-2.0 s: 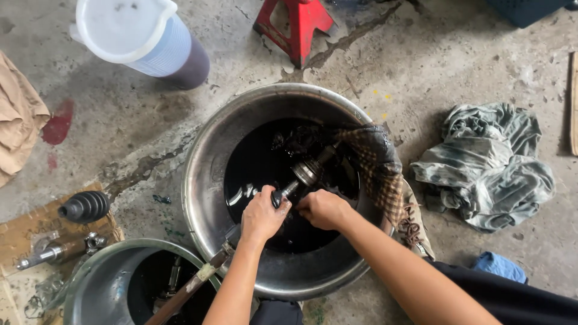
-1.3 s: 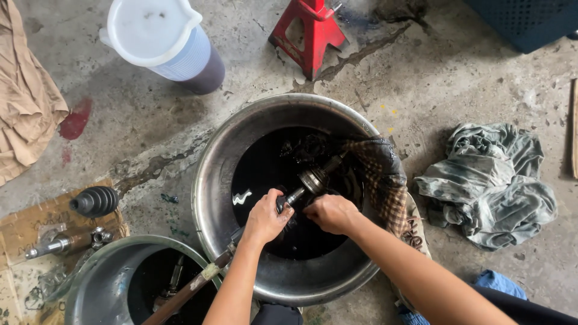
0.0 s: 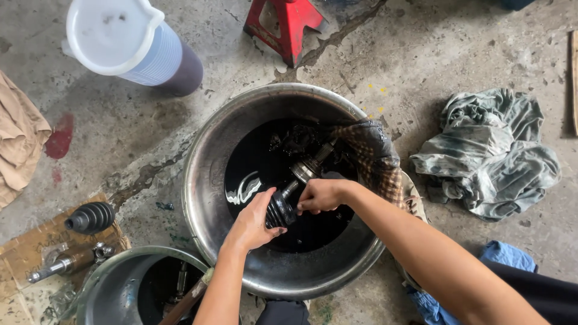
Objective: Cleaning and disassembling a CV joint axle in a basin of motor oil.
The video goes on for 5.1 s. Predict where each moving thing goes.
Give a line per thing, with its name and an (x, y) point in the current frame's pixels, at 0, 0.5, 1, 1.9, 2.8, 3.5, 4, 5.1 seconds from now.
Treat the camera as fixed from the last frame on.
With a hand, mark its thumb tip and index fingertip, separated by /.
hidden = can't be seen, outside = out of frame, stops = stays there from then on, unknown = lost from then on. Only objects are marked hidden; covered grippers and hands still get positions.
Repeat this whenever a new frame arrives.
long rusty CV axle with black rubber boot: (217, 262) (214, 269) (215, 268) (210, 271) (243, 244) (209, 259) (243, 244) (231, 236)
small dark cleaning brush: (297, 209) (300, 200) (300, 207) (298, 212) (289, 215) (291, 209) (293, 210) (298, 221)
left hand: (285, 233)/(274, 187) (283, 232)/(272, 188) (282, 231)/(275, 188) (277, 232)/(274, 189) (281, 231)/(274, 193) (286, 227)/(276, 189) (284, 236)/(286, 199) (299, 203)/(275, 196)
right hand: (300, 208)/(302, 215) (313, 202)/(308, 214) (307, 210)/(300, 205) (305, 214)/(301, 213) (294, 218)/(291, 214) (307, 214)/(296, 208) (306, 214)/(305, 221) (302, 222)/(304, 223)

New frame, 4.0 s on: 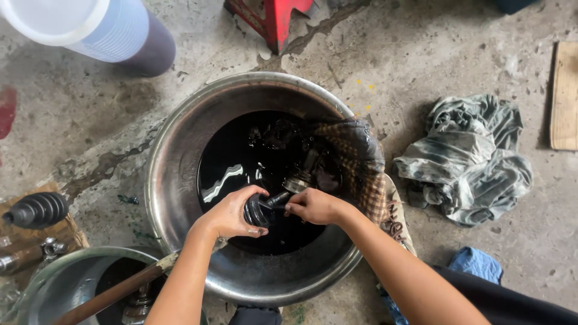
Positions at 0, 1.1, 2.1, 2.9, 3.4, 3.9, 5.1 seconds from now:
long rusty CV axle with black rubber boot: (219, 242) (208, 233) (194, 248) (194, 245) (194, 244) (201, 232) (209, 230)
small dark cleaning brush: (275, 207) (279, 219) (277, 195) (279, 188) (275, 191) (289, 200) (294, 209)
left hand: (264, 235)/(268, 196) (281, 200)/(256, 191) (266, 200)/(257, 188) (265, 197)/(256, 187) (264, 198)/(258, 187) (270, 196)/(263, 174) (272, 226)/(277, 190)
right hand: (288, 212)/(286, 219) (284, 220)/(286, 221) (287, 196)/(287, 193) (291, 188)/(292, 187) (286, 193)/(287, 192) (298, 213)/(300, 214) (298, 209)/(304, 216)

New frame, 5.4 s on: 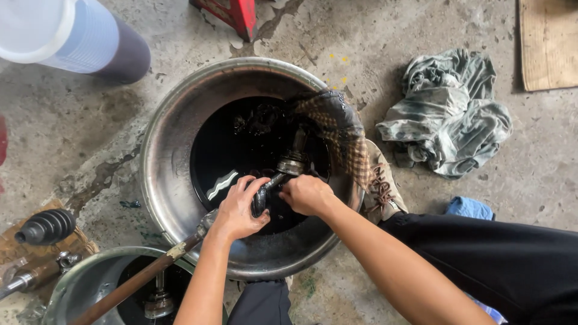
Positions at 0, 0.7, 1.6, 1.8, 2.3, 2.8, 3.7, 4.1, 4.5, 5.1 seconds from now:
long rusty CV axle with black rubber boot: (205, 227) (206, 229) (205, 227) (203, 227) (200, 228) (194, 226) (172, 232) (193, 222) stops
small dark cleaning brush: (278, 192) (277, 192) (274, 206) (272, 211) (272, 195) (281, 167) (295, 203) (277, 177) (287, 168) (275, 192)
left hand: (266, 215)/(267, 179) (266, 214)/(268, 179) (265, 213)/(267, 180) (265, 215)/(265, 179) (275, 209)/(254, 172) (267, 203)/(247, 168) (252, 200)/(224, 164) (256, 204)/(237, 161) (260, 200)/(232, 160) (257, 207)/(244, 164)
right hand: (282, 196)/(286, 197) (284, 195)/(285, 193) (277, 207)/(284, 206) (275, 211)/(277, 212) (276, 190)/(278, 210) (294, 171)/(288, 183) (308, 202)/(308, 203) (284, 184)/(288, 185) (295, 173)/(297, 167) (278, 191)/(279, 195)

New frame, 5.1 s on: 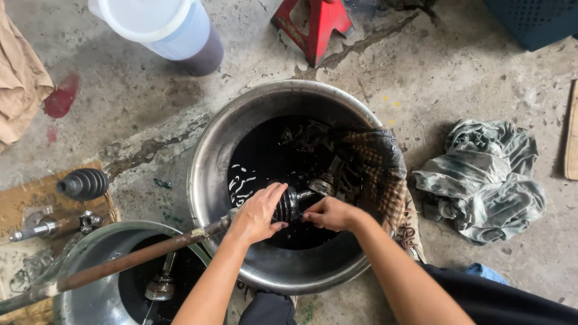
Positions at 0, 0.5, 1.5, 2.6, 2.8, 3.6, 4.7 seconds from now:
small dark cleaning brush: (301, 217) (299, 208) (311, 195) (309, 188) (313, 198) (308, 202) (309, 204)
left hand: (285, 227)/(283, 183) (284, 228)/(285, 184) (292, 209)/(273, 168) (296, 208)/(271, 181) (298, 195)/(269, 180) (294, 204)/(264, 189) (286, 216)/(265, 187)
right hand: (305, 217)/(304, 221) (303, 209)/(302, 213) (316, 204)/(319, 200) (312, 196)/(315, 198) (318, 199)/(322, 207) (313, 211)/(313, 214) (314, 209)/(318, 224)

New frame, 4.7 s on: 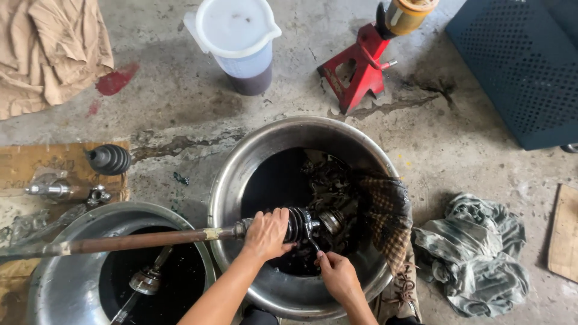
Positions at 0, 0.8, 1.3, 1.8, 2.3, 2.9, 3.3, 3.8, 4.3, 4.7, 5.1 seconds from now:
small dark cleaning brush: (313, 243) (315, 237) (309, 221) (315, 244) (314, 223) (323, 244) (311, 245) (312, 234) (306, 217) (319, 251) (310, 225)
left hand: (291, 249)/(279, 216) (303, 250)/(278, 226) (295, 248)/(284, 209) (298, 248)/(284, 208) (296, 250)/(285, 211) (298, 251)/(285, 211) (301, 252)/(286, 213) (299, 252)/(285, 216) (300, 252)/(286, 219) (307, 246)/(280, 231) (304, 253)/(284, 225)
right hand: (318, 249)/(317, 264) (316, 240)/(316, 249) (313, 230)/(313, 240) (318, 250)/(318, 257) (318, 234)/(320, 242) (326, 249)/(324, 260) (315, 250)/(316, 257) (313, 241)/(316, 250) (312, 225)/(314, 235) (323, 262)/(323, 278) (314, 235)/(315, 246)

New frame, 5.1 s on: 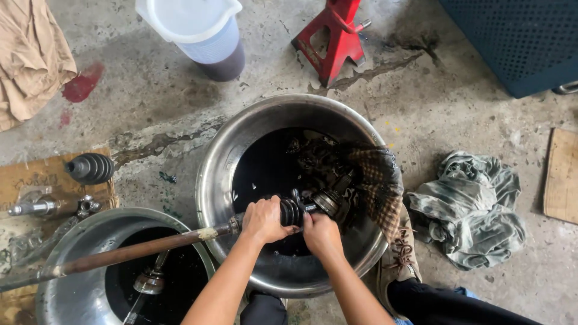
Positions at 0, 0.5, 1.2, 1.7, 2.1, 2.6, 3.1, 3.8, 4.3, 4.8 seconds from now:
small dark cleaning brush: (300, 204) (295, 200) (293, 196) (306, 208) (315, 215) (318, 216) (314, 225) (309, 204) (313, 222) (311, 237)
left hand: (297, 232)/(274, 207) (298, 233)/(274, 208) (301, 233)/(276, 209) (297, 240)/(285, 189) (296, 233)/(285, 202) (296, 236)/(280, 196) (287, 230)/(282, 190) (296, 235)/(286, 194) (299, 234)/(284, 192) (270, 214)/(277, 184)
right hand: (305, 213)/(308, 224) (303, 208)/(308, 219) (301, 203)/(308, 214) (311, 216)/(313, 226) (317, 217)/(321, 229) (321, 223)/(322, 233) (318, 233)/(318, 244) (313, 216)/(316, 226) (317, 228)/(317, 238) (322, 243)/(325, 249)

